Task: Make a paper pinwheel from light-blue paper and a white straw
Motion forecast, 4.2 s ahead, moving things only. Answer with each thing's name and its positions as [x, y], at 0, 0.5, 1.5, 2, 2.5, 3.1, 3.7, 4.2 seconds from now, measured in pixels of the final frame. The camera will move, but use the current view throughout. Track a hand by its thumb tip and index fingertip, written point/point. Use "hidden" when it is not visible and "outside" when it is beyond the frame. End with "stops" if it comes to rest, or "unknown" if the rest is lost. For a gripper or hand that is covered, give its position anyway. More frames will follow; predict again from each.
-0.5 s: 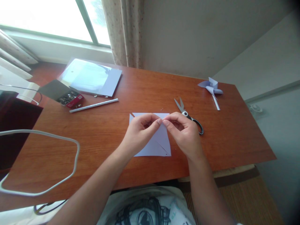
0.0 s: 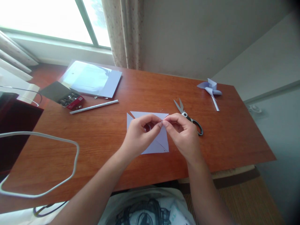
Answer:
left hand: [164, 124]/[164, 127] [162, 124]/[163, 128] [161, 123]/[162, 126] [159, 123]/[161, 124] [160, 123]/[162, 126] [156, 120]/[157, 121] [159, 121]/[160, 121] [159, 121]/[160, 122]
right hand: [164, 122]/[163, 124] [165, 123]/[164, 125] [165, 123]/[165, 127] [165, 123]/[165, 126] [166, 123]/[165, 127] [162, 125]/[157, 121] [164, 124]/[159, 121] [167, 122]/[163, 121]

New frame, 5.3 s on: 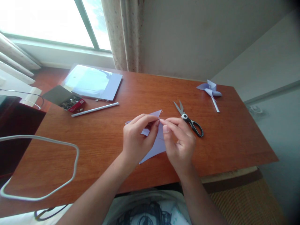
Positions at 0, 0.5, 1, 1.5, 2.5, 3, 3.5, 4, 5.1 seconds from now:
light-blue paper square with diagonal cuts: [148, 136] [151, 135] [150, 135] [151, 135] [152, 137] [152, 136] [153, 137] [157, 136] [158, 137]
black-and-white handled scissors: [186, 119] [186, 119] [186, 119] [186, 119] [185, 120] [188, 121] [184, 136] [176, 133] [178, 134]
left hand: [158, 123]/[160, 125] [158, 123]/[160, 125] [157, 124]/[159, 125] [159, 124]/[160, 126] [161, 125]/[161, 127] [160, 124]/[161, 126] [162, 124]/[161, 125] [161, 128]/[163, 129] [163, 129]/[168, 131]
right hand: [167, 128]/[159, 122] [170, 129]/[160, 122] [166, 132]/[158, 121] [172, 130]/[159, 124] [186, 129]/[192, 117] [187, 128]/[189, 127] [180, 156]/[178, 128] [174, 146]/[178, 122] [178, 148]/[181, 122]

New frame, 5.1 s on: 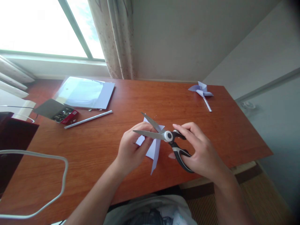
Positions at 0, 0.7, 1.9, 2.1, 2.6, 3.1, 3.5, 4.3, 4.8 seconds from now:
light-blue paper square with diagonal cuts: [150, 142] [150, 143] [150, 150] stops
black-and-white handled scissors: [170, 138] [170, 138] [170, 138] [171, 138] [172, 138] [182, 130] [181, 125] [187, 123] [186, 124]
left hand: [154, 135]/[159, 136] [154, 135]/[159, 137] [158, 135]/[161, 136] [158, 136]/[160, 139] [158, 136]/[160, 135] [158, 135]/[158, 136] [155, 133]/[155, 133] stops
right hand: [171, 151]/[172, 125] [173, 150]/[172, 126] [173, 148]/[173, 125] [174, 148]/[174, 126] [175, 147]/[175, 126] [176, 141]/[178, 124] [180, 132]/[185, 123] [188, 131]/[192, 123] [189, 132]/[190, 126]

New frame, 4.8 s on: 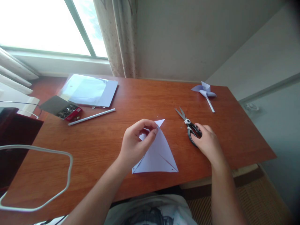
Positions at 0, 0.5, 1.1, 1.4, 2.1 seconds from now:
light-blue paper square with diagonal cuts: [154, 149] [152, 148] [148, 154] [148, 153] [152, 157]
left hand: [157, 130]/[158, 130] [157, 130]/[158, 130] [159, 132]/[159, 131] [161, 134]/[162, 134] [159, 127]/[157, 136]
right hand: [191, 132]/[192, 126] [177, 136]/[175, 131] [164, 139]/[160, 142] [165, 140]/[161, 142] [165, 141]/[161, 144]

